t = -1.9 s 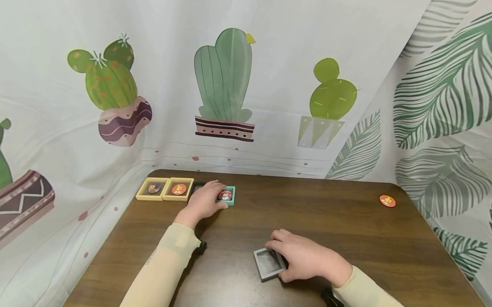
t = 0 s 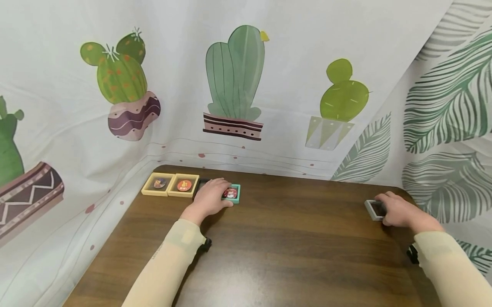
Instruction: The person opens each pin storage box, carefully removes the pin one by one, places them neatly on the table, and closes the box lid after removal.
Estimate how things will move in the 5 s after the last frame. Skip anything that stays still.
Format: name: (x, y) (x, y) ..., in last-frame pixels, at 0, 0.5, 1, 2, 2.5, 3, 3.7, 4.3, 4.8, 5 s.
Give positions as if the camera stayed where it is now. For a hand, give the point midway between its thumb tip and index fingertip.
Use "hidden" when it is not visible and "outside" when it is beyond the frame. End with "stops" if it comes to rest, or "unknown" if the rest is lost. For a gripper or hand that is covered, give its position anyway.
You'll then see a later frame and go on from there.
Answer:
gray pin storage box: (377, 209) (382, 204) (384, 202) stops
teal pin storage box: (231, 194) (231, 194) (231, 194) (231, 194) (232, 193) (232, 194) (254, 208) (269, 228) (271, 243) (269, 246)
round red pin with white figure: (231, 194) (231, 194) (231, 194) (231, 194) (231, 193) (232, 194) (253, 207) (268, 227) (270, 243) (269, 245)
right hand: (374, 209) (380, 203) (384, 199) (378, 198) (378, 197) unknown

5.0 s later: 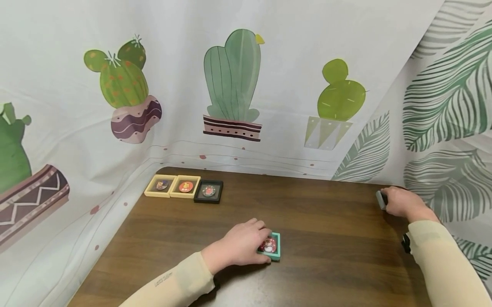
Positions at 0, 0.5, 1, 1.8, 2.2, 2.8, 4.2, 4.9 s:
right hand: (379, 197) (378, 198) (378, 197) (378, 197) (372, 192) (331, 190) (274, 246) (268, 253)

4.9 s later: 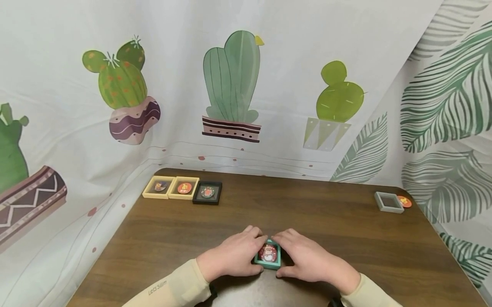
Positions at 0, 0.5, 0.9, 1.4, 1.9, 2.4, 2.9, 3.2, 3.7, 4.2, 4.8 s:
right hand: (268, 254) (267, 256) (268, 255) (267, 255) (267, 255) (268, 251) (270, 246) (271, 244) (271, 242) (273, 238) (276, 236)

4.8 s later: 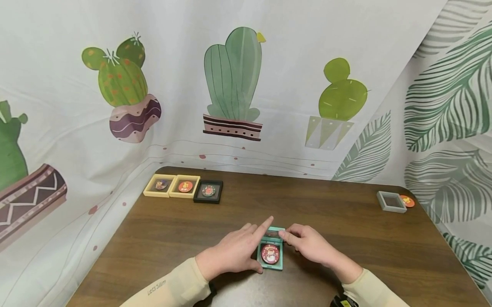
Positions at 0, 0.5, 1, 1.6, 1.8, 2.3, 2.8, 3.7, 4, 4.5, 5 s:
right hand: (277, 235) (275, 231) (275, 231) (265, 251) (264, 253) (263, 255) (264, 255) (264, 255) (265, 254) (267, 256) (271, 255)

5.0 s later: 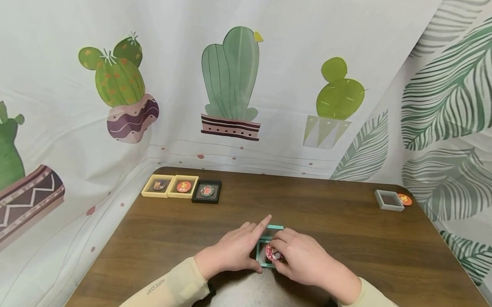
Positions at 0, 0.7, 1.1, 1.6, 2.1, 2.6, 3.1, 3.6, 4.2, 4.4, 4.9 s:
round red pin with white figure: (273, 252) (286, 235) (299, 222) (312, 212) (331, 208) (346, 209) (353, 205) (360, 202) (364, 201) (364, 201) hidden
right hand: (269, 254) (279, 235) (291, 222) (304, 213) (323, 207) (336, 208) (345, 205) (354, 202) (359, 201) (359, 200) (362, 197)

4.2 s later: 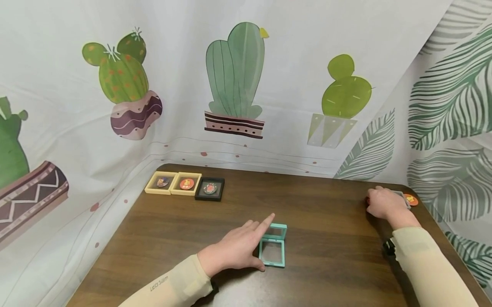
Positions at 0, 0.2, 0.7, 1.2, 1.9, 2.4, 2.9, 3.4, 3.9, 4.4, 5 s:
right hand: (363, 200) (364, 199) (366, 197) (365, 197) (335, 195) (306, 205) (284, 219) (279, 225) (278, 228) (275, 236) (272, 245)

